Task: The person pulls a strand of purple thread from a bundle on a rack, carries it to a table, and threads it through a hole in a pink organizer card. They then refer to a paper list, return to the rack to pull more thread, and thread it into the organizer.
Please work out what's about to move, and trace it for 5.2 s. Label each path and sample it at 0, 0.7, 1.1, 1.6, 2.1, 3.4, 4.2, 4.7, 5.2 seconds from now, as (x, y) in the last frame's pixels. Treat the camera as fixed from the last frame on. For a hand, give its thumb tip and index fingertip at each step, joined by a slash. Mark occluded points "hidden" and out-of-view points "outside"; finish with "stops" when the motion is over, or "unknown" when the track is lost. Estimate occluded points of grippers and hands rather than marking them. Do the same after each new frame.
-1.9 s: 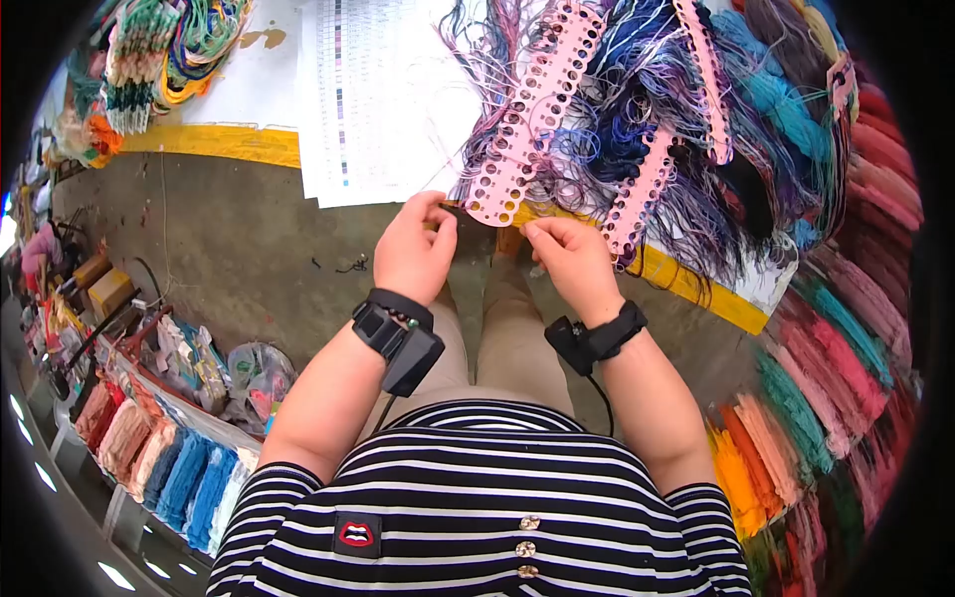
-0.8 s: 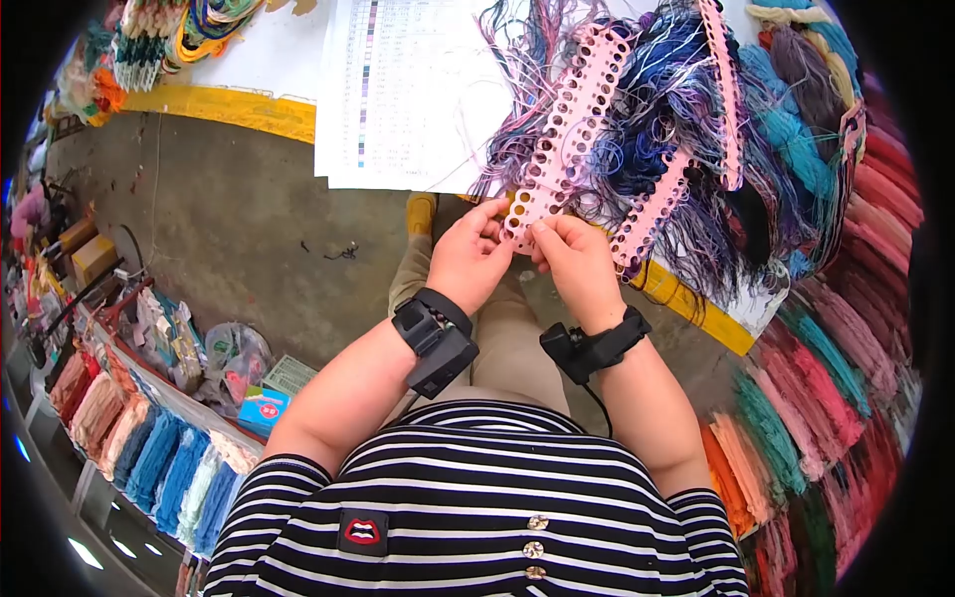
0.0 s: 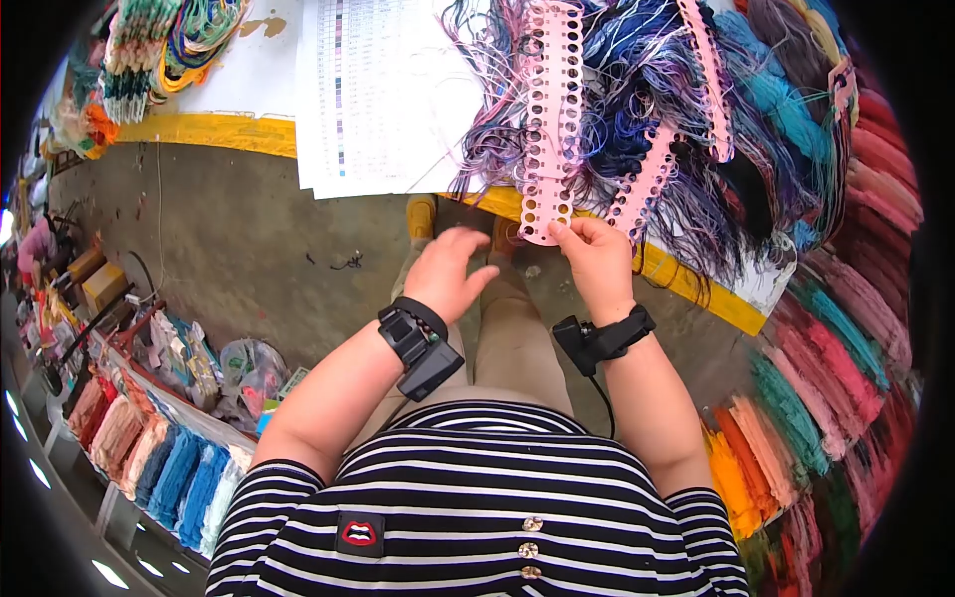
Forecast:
long pink thread organizer card: (554, 119) (562, 139) (558, 124) (560, 126) (559, 131) (567, 133) (553, 115) stops
purple thread strand: (510, 243) (522, 265) (498, 259) (463, 246) (533, 244) (547, 262) (514, 218) (537, 229) (544, 250)
left hand: (487, 266)/(487, 243) (506, 286)/(514, 281) (467, 279)/(467, 285) (393, 262)/(393, 252) (532, 250)/(524, 224) (546, 250)/(552, 247) (500, 213)/(506, 210) (516, 220)/(524, 198) (533, 263)/(558, 204)
right hand: (556, 228)/(560, 235) (581, 243)/(584, 259) (569, 231)/(570, 245) (569, 234)/(568, 246) (588, 238)/(589, 237) (565, 246)/(555, 263) (550, 240)/(553, 235) (562, 246)/(564, 240) (570, 244)/(566, 239)

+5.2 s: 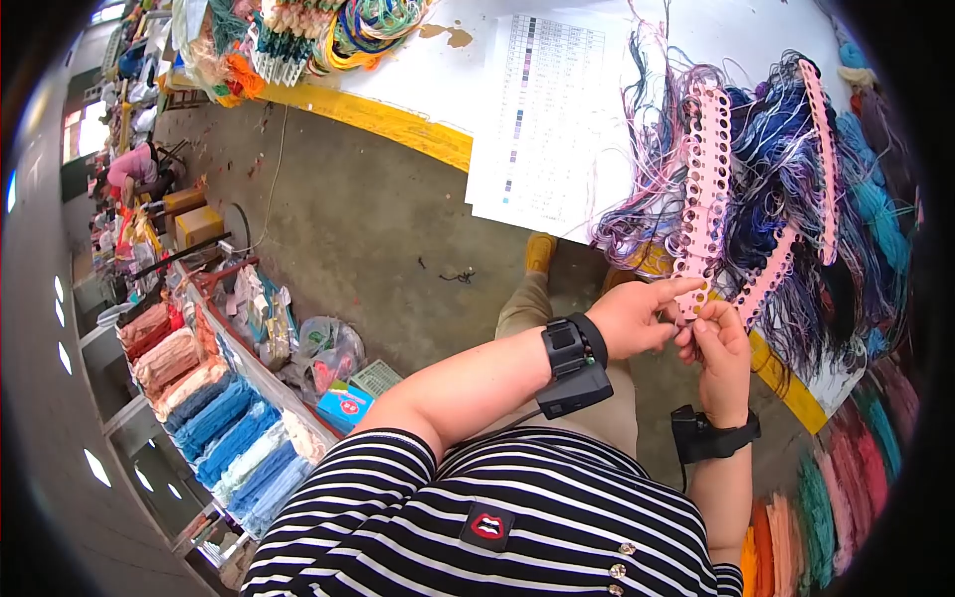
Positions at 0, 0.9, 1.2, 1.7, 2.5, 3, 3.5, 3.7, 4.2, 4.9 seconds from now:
long pink thread organizer card: (707, 197) (715, 197) (719, 194) (696, 182) (690, 185) (697, 186) (696, 178) stops
purple thread strand: (679, 319) (611, 280) (519, 261) (560, 272) (625, 290) (623, 281) hidden hidden hidden hidden
left hand: (668, 328)/(699, 281) (559, 250)/(576, 258) (396, 227)/(417, 228) (451, 257)/(461, 249) (608, 295)/(607, 302) (602, 278)/(606, 277) (190, 384)/(170, 401) unknown
right hand: (702, 319)/(699, 314) (711, 308)/(704, 304) (715, 305)/(707, 304) (685, 290)/(676, 287) (685, 296)/(673, 293) (687, 293)/(677, 290) (681, 283)/(675, 281) stops

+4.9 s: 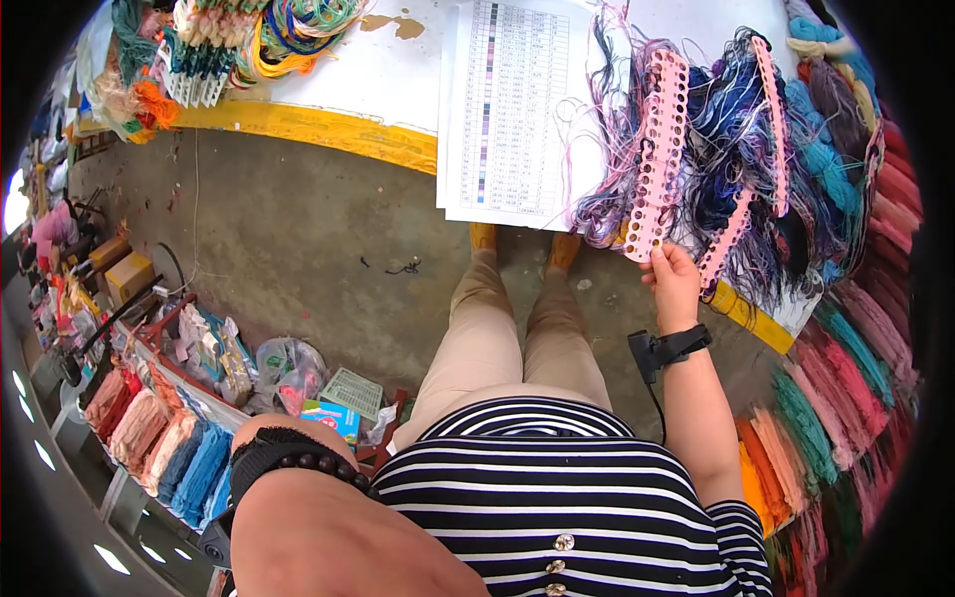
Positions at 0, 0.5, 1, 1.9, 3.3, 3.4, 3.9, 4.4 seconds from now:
long pink thread organizer card: (662, 154) (662, 152) (663, 152) (678, 164) (639, 112) stops
printed paper list: (515, 115) (515, 115) (514, 115) (513, 107) (447, 23) stops
right hand: (656, 248)/(649, 251) (655, 249)/(648, 252) (655, 249)/(648, 252) (685, 265)/(675, 259) (654, 224)/(650, 218) (691, 233)/(688, 227) (795, 219)/(786, 221) (726, 275)/(719, 270)

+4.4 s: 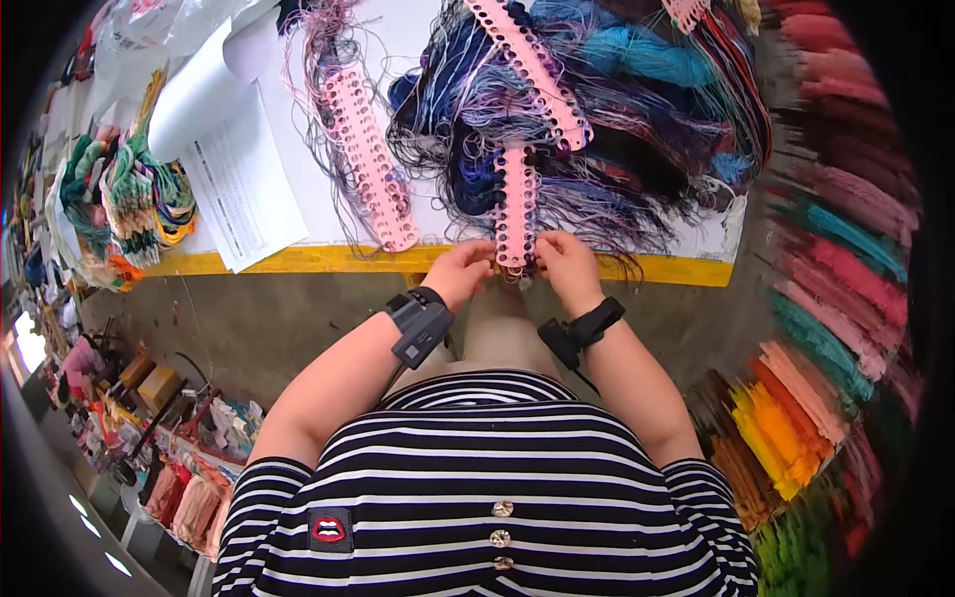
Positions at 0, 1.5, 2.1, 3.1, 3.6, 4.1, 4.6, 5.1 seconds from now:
left hand: (489, 263)/(494, 248) (142, 117)/(158, 114) (200, 208)/(199, 197) (199, 219)/(194, 199) (189, 311)/(183, 297) (382, 486)/(385, 489) (441, 555)/(441, 549) (483, 594)/(479, 592)
right hand: (539, 242)/(536, 239) (391, 222)/(394, 227) (392, 238)/(395, 243) (377, 247)/(381, 252) (325, 265)/(336, 259) (299, 386)/(316, 368) (351, 577)/(351, 569) outside

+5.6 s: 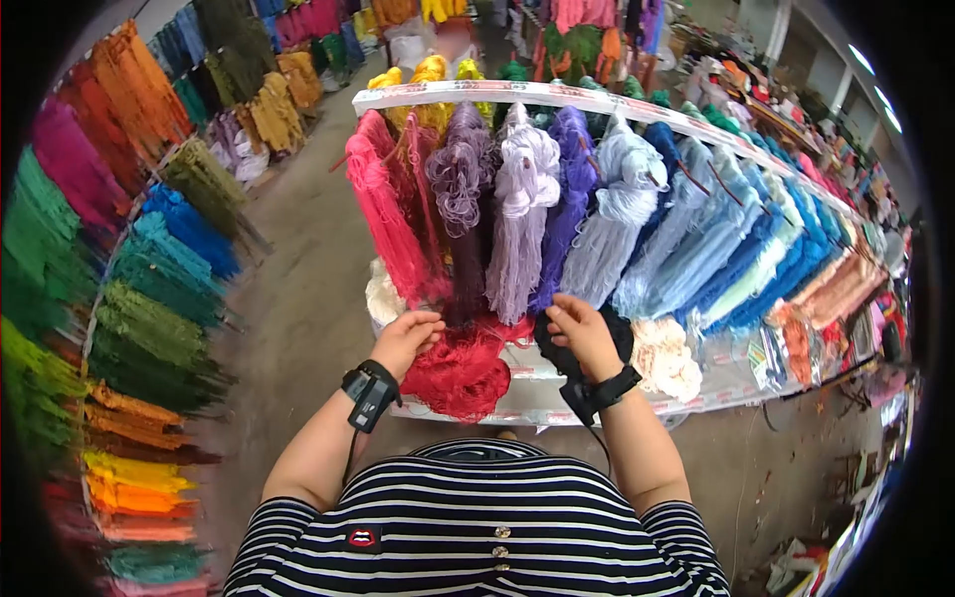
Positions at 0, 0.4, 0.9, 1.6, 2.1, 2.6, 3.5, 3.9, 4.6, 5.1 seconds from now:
lavender thread bundle: (522, 201) (522, 201) (502, 194) (480, 192) (463, 199) (497, 197) (519, 180) (523, 176) (529, 173) (534, 170)
left hand: (428, 325)/(435, 318) (449, 285)/(454, 278) (518, 218)/(479, 183) (511, 211)/(484, 178) (492, 198)/(478, 176) (498, 210)/(462, 171) (560, 190)/(568, 195) stops
right hand: (552, 311)/(550, 303) (532, 251)/(538, 238) (513, 221)/(517, 207) (509, 218)/(514, 204) (527, 202)/(532, 192) (571, 211)/(564, 210) (572, 217)/(569, 219) (576, 218)/(571, 217) (576, 218)/(571, 215) (582, 220)/(577, 220)

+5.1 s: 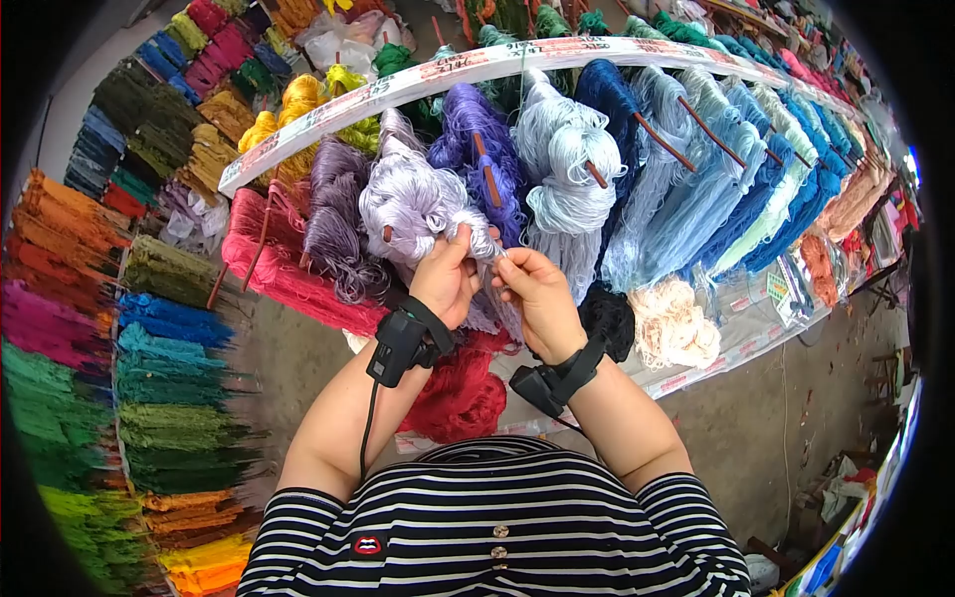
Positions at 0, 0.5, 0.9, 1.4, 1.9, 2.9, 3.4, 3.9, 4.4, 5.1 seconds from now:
lavender thread bundle: (422, 207) (420, 204) (418, 216) (442, 349) outside hidden hidden hidden hidden hidden
pale lavender thread strands: (500, 254) (548, 306) (577, 371) (566, 516) outside hidden outside outside stops
left hand: (458, 224)/(478, 223) (443, 213)/(466, 212) (447, 222)/(467, 219) (478, 366)/(475, 326) outside outside outside outside outside outside
right hand: (504, 262)/(498, 261) (607, 358)/(596, 361) (648, 491)/(644, 491) outside outside unknown

